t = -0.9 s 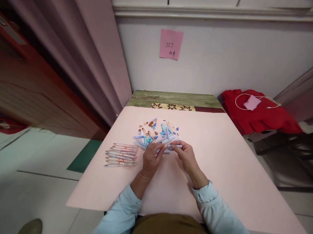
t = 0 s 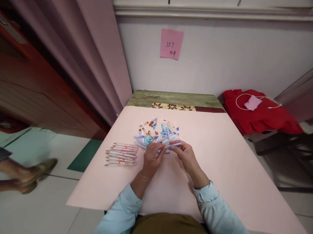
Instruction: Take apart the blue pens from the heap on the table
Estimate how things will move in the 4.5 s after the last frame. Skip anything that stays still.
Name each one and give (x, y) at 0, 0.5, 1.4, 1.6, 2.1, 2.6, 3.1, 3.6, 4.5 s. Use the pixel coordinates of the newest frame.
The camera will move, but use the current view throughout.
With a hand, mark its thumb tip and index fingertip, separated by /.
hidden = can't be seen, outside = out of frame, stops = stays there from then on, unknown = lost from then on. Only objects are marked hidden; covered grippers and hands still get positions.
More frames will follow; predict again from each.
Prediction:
light blue pen section: (174, 145) (174, 144) (177, 150) (177, 143) (162, 134) hidden hidden hidden hidden
peach pen barrel: hidden hidden (174, 164) (171, 161) (163, 158) (156, 148) (157, 148) (163, 148) (165, 156)
peach pen barrel: hidden hidden hidden hidden hidden hidden hidden (170, 131) (181, 141)
left hand: (164, 149)/(165, 146) (164, 149)/(164, 146) (176, 153)/(176, 155) (174, 151)/(175, 155) (164, 150)/(165, 153) (157, 145)/(157, 143) (158, 144)/(159, 142) (165, 145)/(165, 142) (168, 151)/(166, 149)
right hand: (171, 146)/(170, 144) (172, 144)/(171, 144) (176, 143)/(174, 146) (176, 143)/(173, 144) (160, 134)/(162, 134) (172, 125)/(172, 126) (168, 130)/(169, 127) (169, 129)/(169, 134) (181, 139)/(183, 142)

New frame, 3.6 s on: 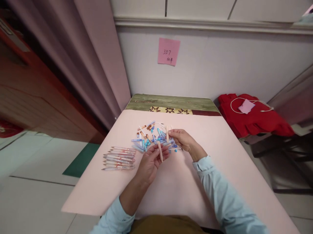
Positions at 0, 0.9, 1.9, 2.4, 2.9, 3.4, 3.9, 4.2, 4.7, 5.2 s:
peach pen barrel: (160, 151) (162, 159) (146, 159) (143, 157) (144, 153) (146, 154) (169, 144) (177, 145) (180, 146) (180, 150)
peach pen barrel: (167, 135) (178, 145) (164, 130) (155, 163) (153, 160) (153, 160) hidden hidden hidden hidden
peach pen section with brown end: hidden hidden hidden hidden (153, 141) (154, 135) (181, 136) (184, 135) (186, 136) (183, 139)
left hand: (162, 148)/(162, 145) (165, 155)/(163, 153) (149, 159)/(148, 158) (145, 158)/(145, 157) (146, 154)/(146, 154) (148, 155)/(147, 155) (172, 148)/(171, 145) (180, 148)/(178, 145) (183, 150)/(182, 146) (181, 153)/(183, 150)
right hand: (167, 132)/(167, 138) (178, 142)/(180, 146) (168, 128)/(169, 129) (154, 160)/(161, 168) (155, 138)/(155, 139) (153, 135)/(154, 138) (182, 138)/(179, 139) (184, 138)/(182, 134) (187, 139)/(183, 134) (183, 145)/(178, 139)

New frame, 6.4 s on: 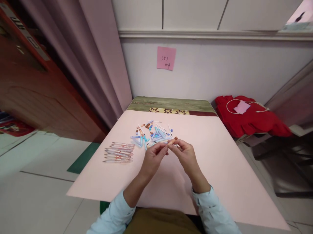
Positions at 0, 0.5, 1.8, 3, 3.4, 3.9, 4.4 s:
peach pen barrel: (165, 146) (163, 147) (156, 145) (156, 152) stops
peach pen section with brown end: (172, 141) (174, 142) (171, 145) (165, 148) (165, 148) (168, 147) (168, 148)
left hand: (169, 148)/(170, 149) (167, 148)/(167, 148) (156, 144)/(156, 144) (164, 151)/(165, 149) (164, 153)/(165, 150) (165, 153)/(164, 151) (165, 153)/(164, 154)
right hand: (170, 145)/(169, 144) (179, 138)/(176, 141) (176, 145)/(178, 145) (170, 148)/(168, 146) (166, 150)/(167, 141) (171, 145)/(172, 145) (171, 146)/(172, 145)

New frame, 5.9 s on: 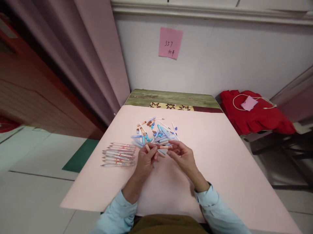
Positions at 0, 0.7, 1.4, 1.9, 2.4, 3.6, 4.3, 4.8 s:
peach pen barrel: (148, 149) (159, 155) (159, 154) (163, 157) (160, 152) (171, 156) (166, 130) hidden
peach pen section with brown end: (165, 147) (170, 153) (170, 148) (178, 146) (178, 148) (179, 153) (173, 127) (174, 127)
left hand: (158, 147)/(156, 149) (168, 156)/(167, 158) (168, 154)/(165, 157) (171, 155)/(168, 160) (165, 153)/(167, 157) (175, 158)/(175, 154) (170, 132)/(169, 130) (170, 134)/(170, 133)
right hand: (168, 152)/(169, 142) (173, 149)/(171, 149) (170, 150)/(169, 148) (174, 149)/(173, 147) (182, 154)/(178, 153) (180, 151)/(179, 156) (175, 126)/(173, 126) (172, 128)/(172, 131)

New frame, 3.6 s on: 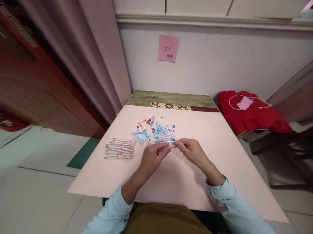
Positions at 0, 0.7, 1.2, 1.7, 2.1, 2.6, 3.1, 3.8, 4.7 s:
peach pen barrel: (166, 148) (164, 126) hidden hidden hidden hidden hidden hidden (155, 123)
peach pen section with brown end: (174, 146) (170, 123) (170, 123) (171, 124) (170, 124) (171, 125) (172, 125) (171, 125) (163, 126)
left hand: (169, 149)/(170, 147) (166, 128)/(167, 127) (167, 129)/(167, 130) (167, 131)/(167, 131) (166, 131)/(167, 131) (166, 131)/(168, 133) (167, 131)/(168, 133) (167, 132)/(168, 130) (158, 125)/(158, 123)
right hand: (174, 143)/(174, 148) (171, 122)/(170, 123) (169, 125)/(169, 128) (166, 128)/(167, 128) (167, 128)/(166, 126) (166, 128)/(166, 129) (167, 127)/(168, 129) (170, 127)/(170, 126) (165, 128)/(166, 128)

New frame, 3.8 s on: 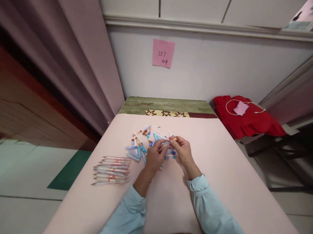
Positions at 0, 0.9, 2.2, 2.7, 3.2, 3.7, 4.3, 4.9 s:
peach pen barrel: hidden (154, 137) (152, 142) (152, 141) (152, 142) (153, 141) (152, 139) (160, 143)
peach pen section with brown end: (173, 139) (163, 142) (166, 148) (164, 146) (170, 144) (168, 161) (168, 167) (168, 174)
small white pen insert: hidden hidden hidden hidden (160, 177) (160, 177) (165, 163) (171, 148)
left hand: (168, 147)/(169, 144) (157, 140)/(157, 137) (159, 141)/(157, 145) (159, 141)/(157, 143) (152, 138)/(150, 142) (153, 138)/(152, 141) (151, 138)/(151, 138) (158, 140)/(158, 142)
right hand: (171, 141)/(170, 139) (166, 143)/(167, 142) (162, 149)/(167, 147) (163, 148)/(166, 147) (169, 142)/(168, 145) (168, 162)/(166, 161) (158, 177)/(155, 174) (172, 150)/(174, 149)

